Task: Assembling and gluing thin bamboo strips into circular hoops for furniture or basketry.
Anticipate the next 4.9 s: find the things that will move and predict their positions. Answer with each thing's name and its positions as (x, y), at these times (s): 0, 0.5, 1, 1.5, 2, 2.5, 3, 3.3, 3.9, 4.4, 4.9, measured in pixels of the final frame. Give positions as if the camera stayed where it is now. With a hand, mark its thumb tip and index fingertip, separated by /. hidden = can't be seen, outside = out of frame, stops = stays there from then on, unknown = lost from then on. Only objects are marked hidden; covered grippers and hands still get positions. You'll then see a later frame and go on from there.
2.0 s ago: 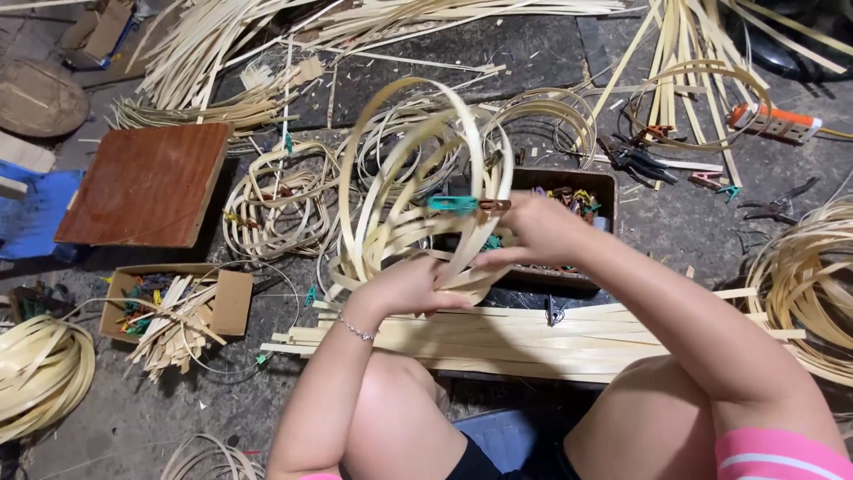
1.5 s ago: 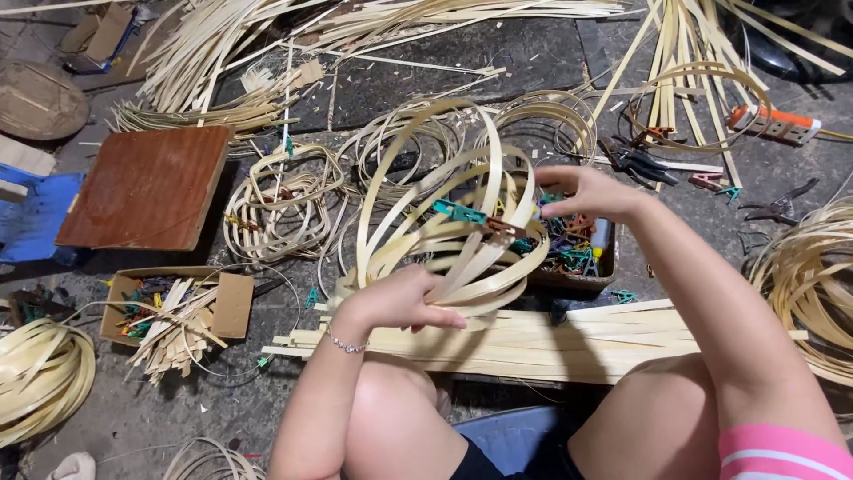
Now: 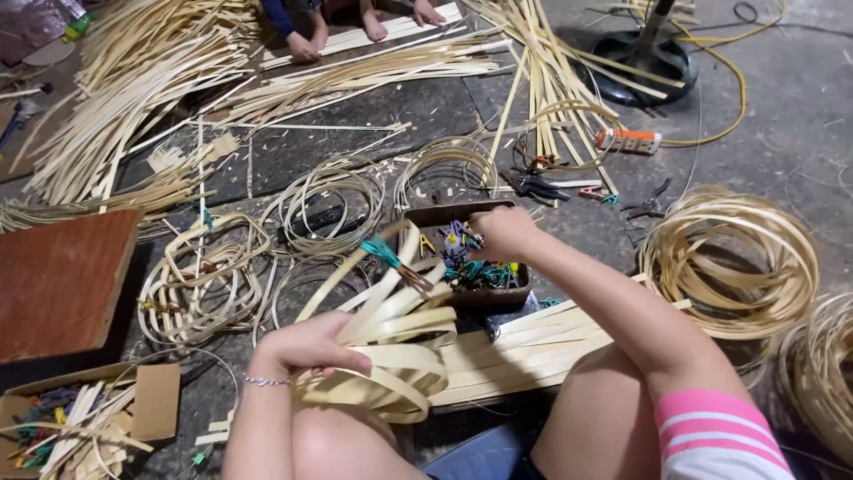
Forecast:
bundle of wide bamboo hoops: (380, 327) (383, 310) (400, 355) (324, 304) (247, 270) (254, 230) (371, 201) (731, 202) (754, 285) (718, 288) (707, 280)
left hand: (369, 365)/(377, 344) (372, 386)/(385, 364) (383, 399)/(406, 377) (307, 358)/(301, 347) (275, 278)/(273, 271) (312, 282)/(308, 282) (360, 325)/(349, 288) (379, 371)/(390, 337) (385, 384)/(392, 354) (376, 363)/(380, 333) (384, 405)/(391, 361)
right hand: (474, 263)/(492, 236) (405, 268)/(401, 265) (412, 304)/(403, 261) (442, 241)/(447, 211) (488, 339)/(478, 318) (437, 300)/(435, 258) (481, 334)/(460, 324) (668, 269)/(654, 264) (686, 345)/(686, 338) (677, 328)/(681, 319) (733, 253)/(714, 268)

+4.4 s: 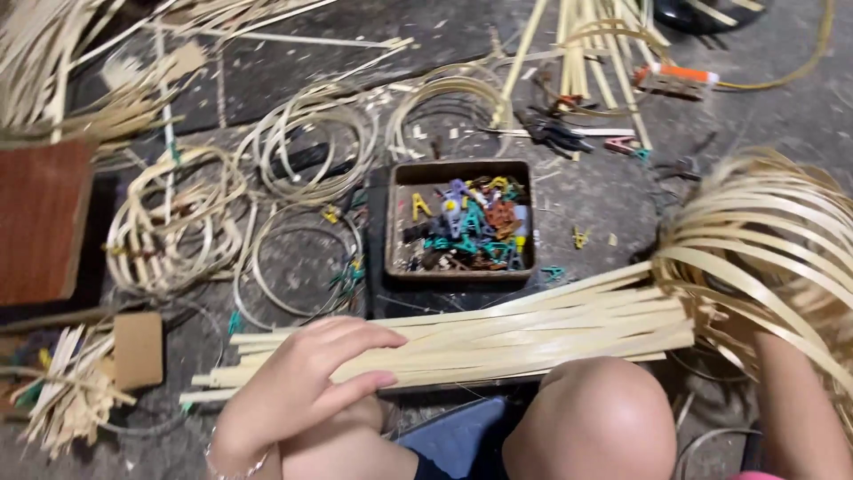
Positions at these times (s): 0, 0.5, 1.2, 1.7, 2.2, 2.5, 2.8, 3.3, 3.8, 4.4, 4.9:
bundle of wide bamboo hoops: (760, 260) (754, 252) (730, 251) stops
bunch of bamboo hoops: (446, 117) (446, 117) (446, 117) (446, 117) (446, 117) (470, 125) (474, 122) (534, 42) (335, 162) (394, 226) (307, 251)
small set of bamboo hoops: (300, 263) (300, 263) (300, 263) (300, 263) (297, 272) (293, 287) (285, 274) (294, 277) (145, 290) (339, 358) (244, 338)
left hand: (388, 383)/(393, 345) (395, 418)/(404, 362) (303, 307)/(301, 302) (340, 332)/(343, 329) (346, 334)/(339, 317) (353, 341)/(354, 341) (347, 325)/(346, 318) (348, 323)/(337, 310) (267, 274)/(278, 266) (357, 272)/(394, 241) (380, 303)/(398, 304)
right hand: (707, 304)/(713, 294) (797, 231)/(766, 244) (722, 279)/(712, 278) unknown

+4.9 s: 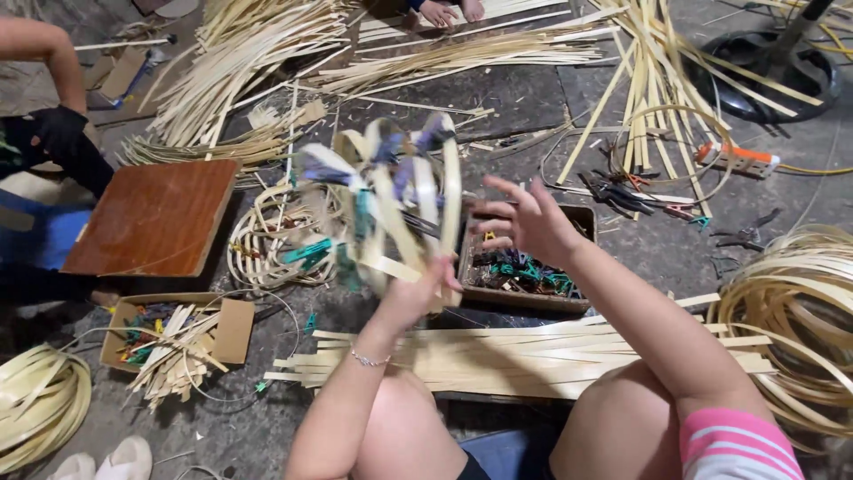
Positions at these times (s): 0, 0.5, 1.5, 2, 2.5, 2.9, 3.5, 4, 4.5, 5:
bunch of bamboo hoops: (393, 207) (420, 209) (447, 237) (436, 225) (458, 232) (442, 240) (439, 249) (460, 249) (471, 246) (473, 264)
small set of bamboo hoops: (353, 240) (359, 217) (405, 231) (391, 221) (416, 219) (414, 227) (419, 232) (428, 231) (434, 231) (441, 242)
purple plastic clip: hidden (486, 197) (494, 214) (537, 200) (580, 185) hidden hidden hidden hidden hidden
dark purple plastic clip: hidden (429, 170) (443, 189) (447, 189) (453, 196) (476, 213) (474, 214) (478, 214) (453, 194) (468, 215)
teal plastic clips: (309, 252) (355, 200) (386, 201) (378, 204) (397, 196) (425, 217) (428, 219) (430, 217) (408, 200) (429, 210)
dark green plastic clips: hidden (421, 222) (431, 229) (430, 235) (415, 236) (442, 257) (440, 256) (442, 255) (414, 230) (421, 237)
left hand: (441, 256)/(453, 264) (443, 292)/(438, 287) (441, 309)/(434, 305) (439, 308)/(422, 294) (439, 312)/(430, 311) (449, 321)/(446, 300) (452, 329)/(441, 325) (451, 332)/(455, 317) (430, 316)/(431, 304) (423, 299)/(424, 303)
right hand: (512, 202)/(473, 204) (534, 197)/(520, 192) (505, 224)/(499, 238) (523, 205)/(504, 239) (606, 166)/(574, 200) (526, 220)/(516, 237) (491, 273)/(486, 233) (481, 281)/(490, 194) (501, 247)/(499, 218) (504, 243)/(497, 260)

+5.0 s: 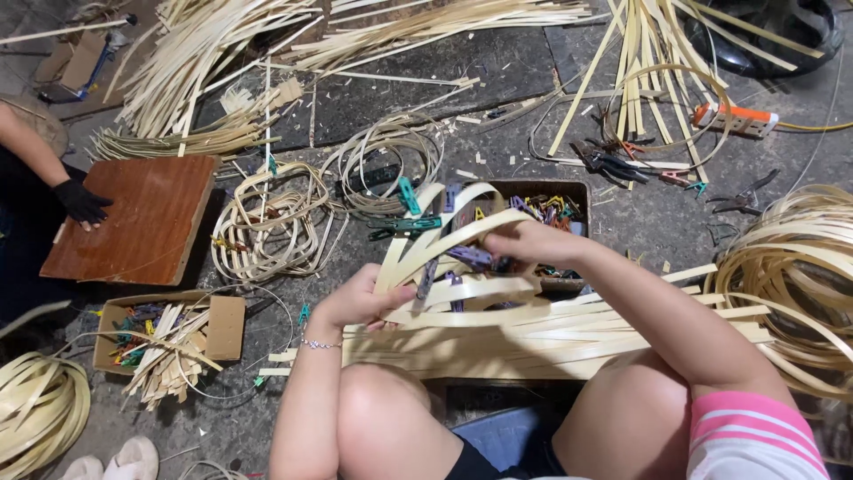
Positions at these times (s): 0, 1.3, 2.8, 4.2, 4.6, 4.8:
bunch of bamboo hoops: (453, 253) (465, 236) (454, 279) (419, 227) (440, 238) (419, 237)
small set of bamboo hoops: (407, 240) (414, 232) (399, 250) (373, 218) (393, 226) (378, 231)
dark purple plastic clip: (450, 199) (455, 182) (442, 213) (439, 175) (443, 175) (416, 167)
teal plastic clips: (409, 196) (411, 182) (401, 205) (382, 185) (393, 184) (370, 188)
dark green plastic clips: (404, 225) (415, 214) (390, 244) (405, 225) (411, 217) (391, 213)
left hand: (409, 290)/(412, 293) (427, 279)/(421, 285) (395, 318)/(403, 308) (424, 287)/(421, 285) (436, 308)/(429, 283) (425, 291)/(420, 274)
right hand: (491, 224)/(486, 242) (495, 189)/(481, 197) (495, 256)/(503, 281) (482, 255)/(478, 240) (500, 238)/(491, 234) (531, 194)/(534, 180)

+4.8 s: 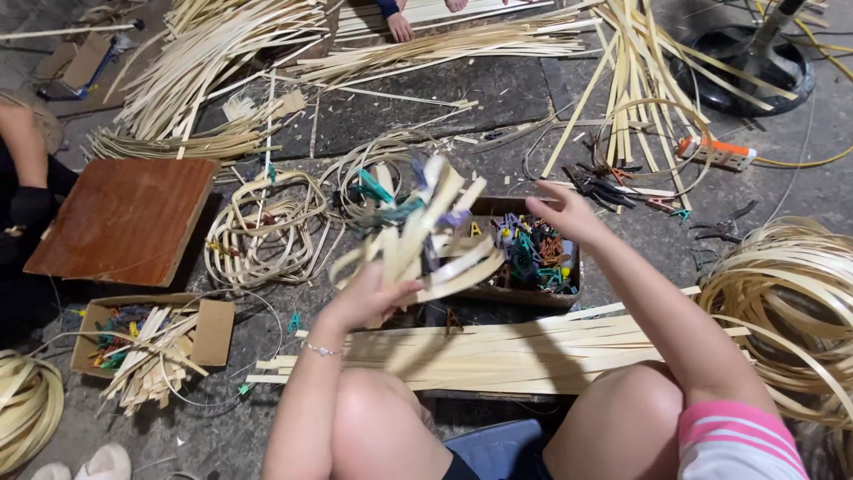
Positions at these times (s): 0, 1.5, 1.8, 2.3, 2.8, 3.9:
bunch of bamboo hoops: (420, 237) (424, 225) (424, 241) (425, 295) (440, 338) (419, 345)
small set of bamboo hoops: (380, 229) (380, 216) (368, 222) (385, 270) (394, 295) (392, 308)
dark purple plastic clip: (420, 171) (450, 183) (411, 182) (447, 237) (485, 226) hidden
teal plastic clips: (375, 188) (384, 190) (353, 188) (395, 225) (415, 244) (444, 277)
dark green plastic clips: (393, 213) (407, 230) (372, 227) (400, 266) (404, 280) hidden
left hand: (423, 289)/(418, 273) (426, 300)/(415, 310) (404, 302)/(393, 310) (384, 334)/(382, 331) (381, 357)/(381, 356) (405, 372)/(396, 371)
right hand: (524, 204)/(527, 191) (472, 267)/(457, 223) (521, 242)/(504, 216) (505, 219)/(494, 191) (482, 203)/(477, 222) (488, 217)/(497, 221)

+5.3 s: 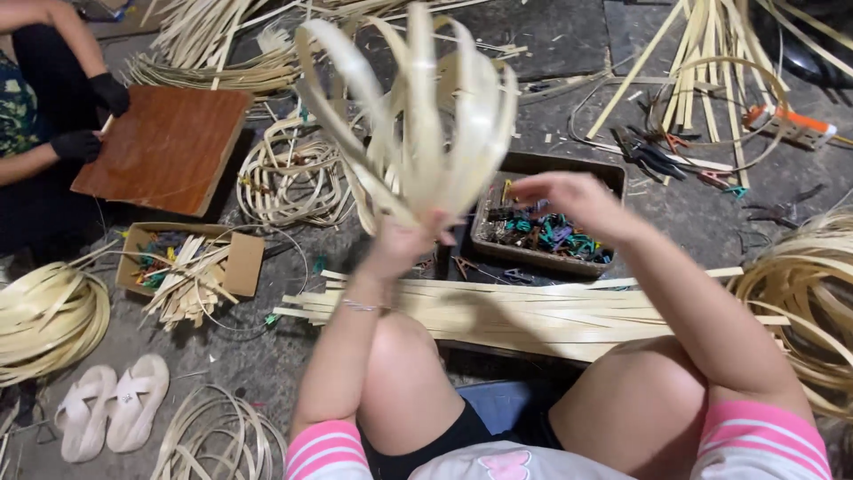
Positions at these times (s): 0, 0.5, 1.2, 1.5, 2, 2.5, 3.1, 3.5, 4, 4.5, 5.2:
bunch of bamboo hoops: (407, 120) (521, 147) (552, 140) (549, 128) (543, 135) (539, 160) outside outside (787, 131) (481, 172) (499, 168)
small set of bamboo hoops: (346, 120) (458, 150) (458, 151) (362, 180) (288, 215) (345, 182) (430, 160) (441, 163) (485, 149) (384, 175) (434, 154)
left hand: (437, 214)/(445, 213) (503, 266)/(509, 256) (465, 217)/(467, 178) (427, 219)/(437, 166) (432, 199)/(418, 156) (449, 214)/(451, 189) (440, 196)/(448, 187) (446, 200)/(456, 193) (502, 219)/(520, 219) (471, 210)/(476, 214) (478, 214)/(485, 216)
right hand: (544, 178)/(526, 188) (499, 235)/(492, 202) (500, 243)/(495, 223) (508, 240)/(504, 228) (513, 239)/(506, 229) (487, 257)/(489, 245) (836, 314)/(835, 302) outside (679, 292)/(687, 277) (491, 285)/(487, 272) (504, 249)/(501, 238)

